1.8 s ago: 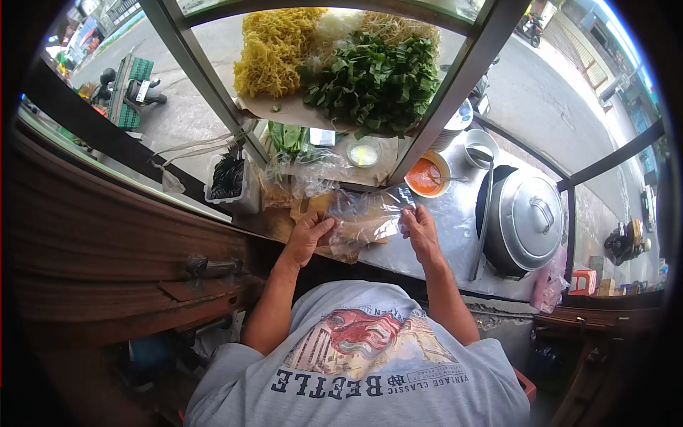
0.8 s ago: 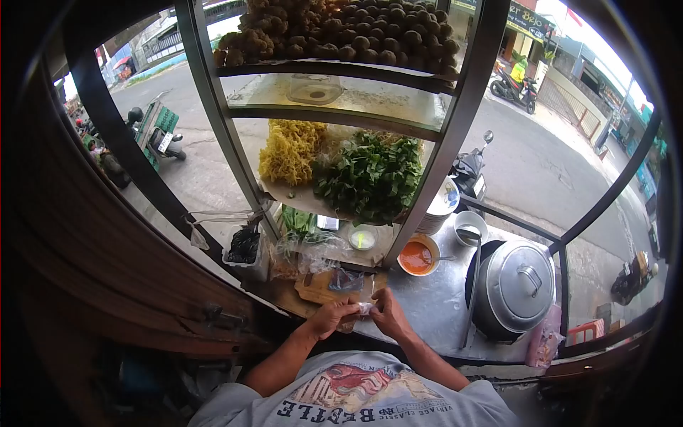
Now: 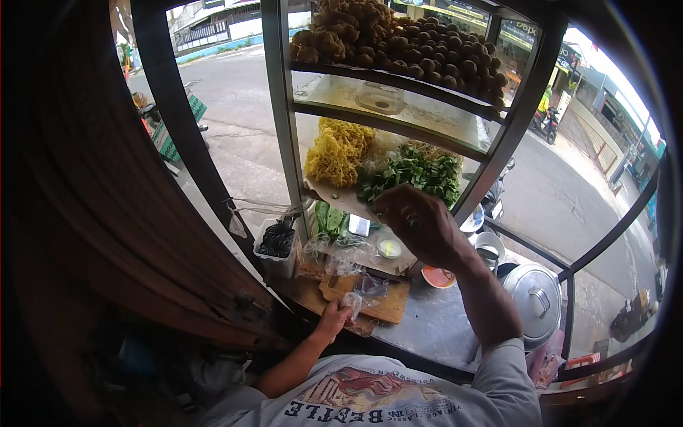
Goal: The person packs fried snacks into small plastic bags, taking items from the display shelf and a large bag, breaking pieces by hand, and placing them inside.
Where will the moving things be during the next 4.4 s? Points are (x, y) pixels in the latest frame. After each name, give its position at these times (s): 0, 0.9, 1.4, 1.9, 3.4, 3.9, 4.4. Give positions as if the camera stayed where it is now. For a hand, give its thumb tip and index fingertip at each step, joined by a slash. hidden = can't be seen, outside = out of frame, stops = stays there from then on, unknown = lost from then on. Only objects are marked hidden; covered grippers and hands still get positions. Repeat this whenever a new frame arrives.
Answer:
small clear plastic bag: (351, 306) (344, 309) (341, 310) (342, 309) (367, 293) (362, 299) (362, 300)
golden fried snack lump: hidden hidden hidden hidden (370, 283) (360, 301) (361, 302)
left hand: (352, 307)/(350, 306) (341, 310)/(341, 308) (338, 310)/(339, 306) (339, 310)/(339, 307) (369, 288)/(367, 284) (360, 287)/(355, 289) (357, 296)/(359, 297)
right hand: (388, 215)/(382, 204) (287, 60)/(300, 41) (289, 47)/(294, 33) (303, 28)/(312, 12) (378, 289)/(381, 284) (369, 282)/(375, 270) (318, 49)/(313, 34)

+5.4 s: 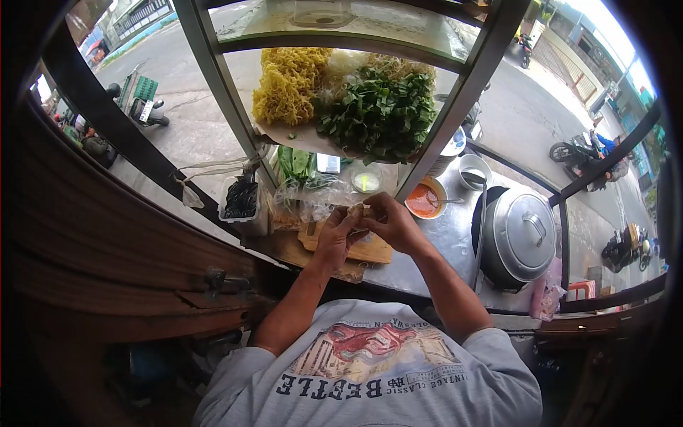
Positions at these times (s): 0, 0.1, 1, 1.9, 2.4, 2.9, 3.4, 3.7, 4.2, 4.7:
small clear plastic bag: (355, 226) (359, 228) (362, 236) (380, 245) (368, 236) (365, 237) (356, 238) (358, 237) (358, 233) (358, 232)
left hand: (354, 213)/(356, 210) (357, 215)/(359, 213) (363, 240)/(360, 235) (374, 234)/(376, 233) (335, 216)/(339, 213) (342, 224)/(345, 223) (329, 222)/(333, 220) (328, 219)/(331, 219) (321, 215)/(332, 211) (319, 215)/(333, 210)
right hand: (365, 219)/(370, 204) (369, 218)/(374, 208) (376, 235)/(378, 234) (404, 217)/(396, 222) (391, 240)/(378, 224) (384, 236)/(375, 227) (375, 240)/(366, 228) (377, 242)/(368, 222) (379, 250)/(372, 214) (370, 255)/(372, 206)

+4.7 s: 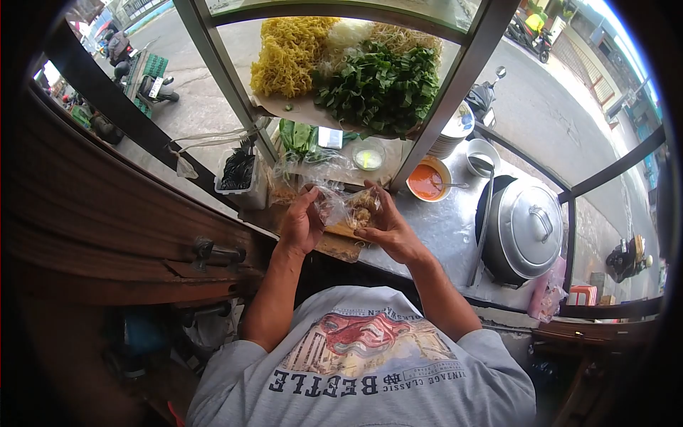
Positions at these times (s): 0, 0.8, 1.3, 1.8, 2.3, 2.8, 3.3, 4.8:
small clear plastic bag: (350, 208) (348, 212) (351, 215) (336, 219) (331, 220) (331, 222) (338, 211) (339, 261)
left hand: (311, 189)/(327, 185) (311, 193)/(322, 190) (324, 197)/(330, 193) (325, 208)/(327, 208) (317, 209)/(322, 208) (317, 210)/(321, 210) (330, 195)/(331, 193) (328, 255)/(327, 255)
right hand: (360, 233)/(366, 182) (363, 229)/(369, 183) (367, 212)/(362, 199) outside outside outside (337, 183)/(337, 178) (351, 232)/(354, 230)

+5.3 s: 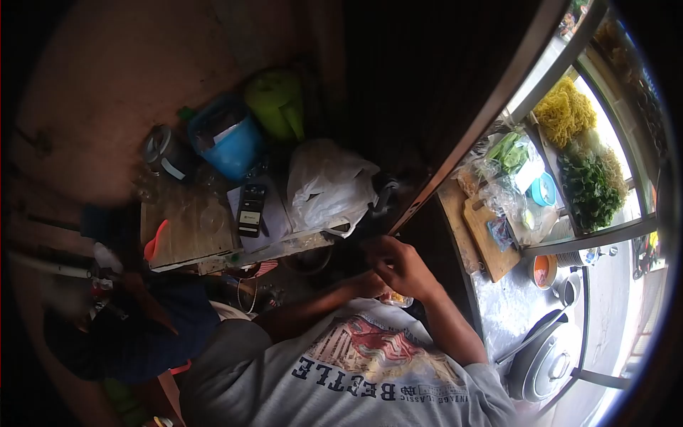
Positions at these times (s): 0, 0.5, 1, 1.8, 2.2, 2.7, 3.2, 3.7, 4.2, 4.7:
small clear plastic bag: (396, 298) (336, 274) (323, 277) (319, 274) (322, 271) (323, 272) (323, 274) stops
large white plastic bag of crackers: (329, 187) (325, 173) (330, 176) (294, 172) (288, 197) (304, 204) stops
left hand: (396, 286)/(391, 288) (338, 265)/(334, 265) (326, 266)/(323, 266) (318, 264)/(320, 266) (320, 259)/(318, 263) (321, 260)/(319, 263) (320, 263)/(318, 265) stops
right hand: (373, 258)/(372, 245) (325, 159)/(329, 144) (323, 180)/(343, 154) (260, 196)/(254, 190) (261, 203)/(270, 205) (283, 208)/(289, 198) (297, 212)/(302, 206) (304, 215)/(306, 211) (293, 185)/(297, 164) (299, 204)/(303, 182)

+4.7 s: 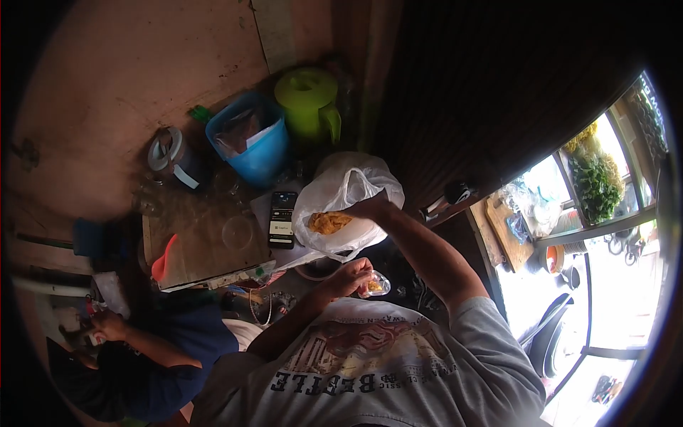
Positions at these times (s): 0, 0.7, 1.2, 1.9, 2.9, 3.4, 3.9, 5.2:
small clear plastic bag: (376, 285) (379, 284) (387, 275) (533, 265) (547, 244) (550, 243) (533, 247) (521, 256)
flat golden fried crackers: hidden hidden (371, 218) (557, 274) (553, 242) (550, 245) hidden hidden
left hand: (372, 272)/(370, 276) (376, 271)/(374, 274) (382, 263)/(379, 265) (537, 254)/(535, 255) (548, 235)/(545, 236) (550, 234)/(546, 233) (533, 246)/(528, 247) (510, 256)/(505, 256)
right hand: (342, 212)/(343, 188) (342, 190)/(344, 174) (370, 229)/(364, 218) (562, 273)/(557, 269) (558, 245)/(560, 235) (559, 246)/(559, 246) (561, 237)/(565, 232) (361, 216)/(362, 203)

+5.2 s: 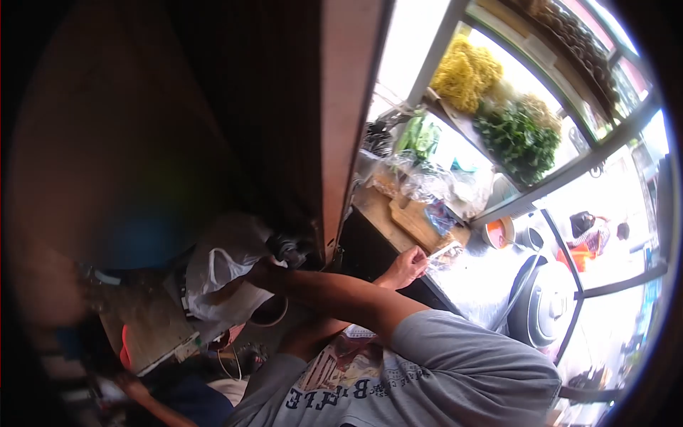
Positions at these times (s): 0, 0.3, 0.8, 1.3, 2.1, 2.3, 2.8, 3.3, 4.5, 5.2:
small clear plastic bag: (445, 255) (447, 254) (445, 257) (439, 258) (450, 251) (467, 250) (475, 244) (478, 238) (485, 250) (468, 278)
flat golden fried crackers: hidden hidden hidden hidden (468, 243) (469, 255) (483, 243) (478, 238) hidden hidden
left hand: (429, 260)/(425, 262) (429, 260)/(424, 262) (429, 259)/(424, 261) (428, 257)/(422, 259) (445, 233)/(445, 236) (468, 237)/(461, 238) (475, 237)/(469, 239) (475, 227)/(472, 228) (478, 275)/(487, 244) (460, 276)/(446, 276)
right hand: (246, 274)/(245, 259) (241, 277)/(240, 261) (230, 278)/(226, 266) (233, 267)/(225, 272) (470, 229)/(463, 232) (473, 243)/(465, 245) (493, 236)/(482, 233) (502, 234)/(502, 233) (486, 252)/(492, 247) (482, 278)/(487, 273)

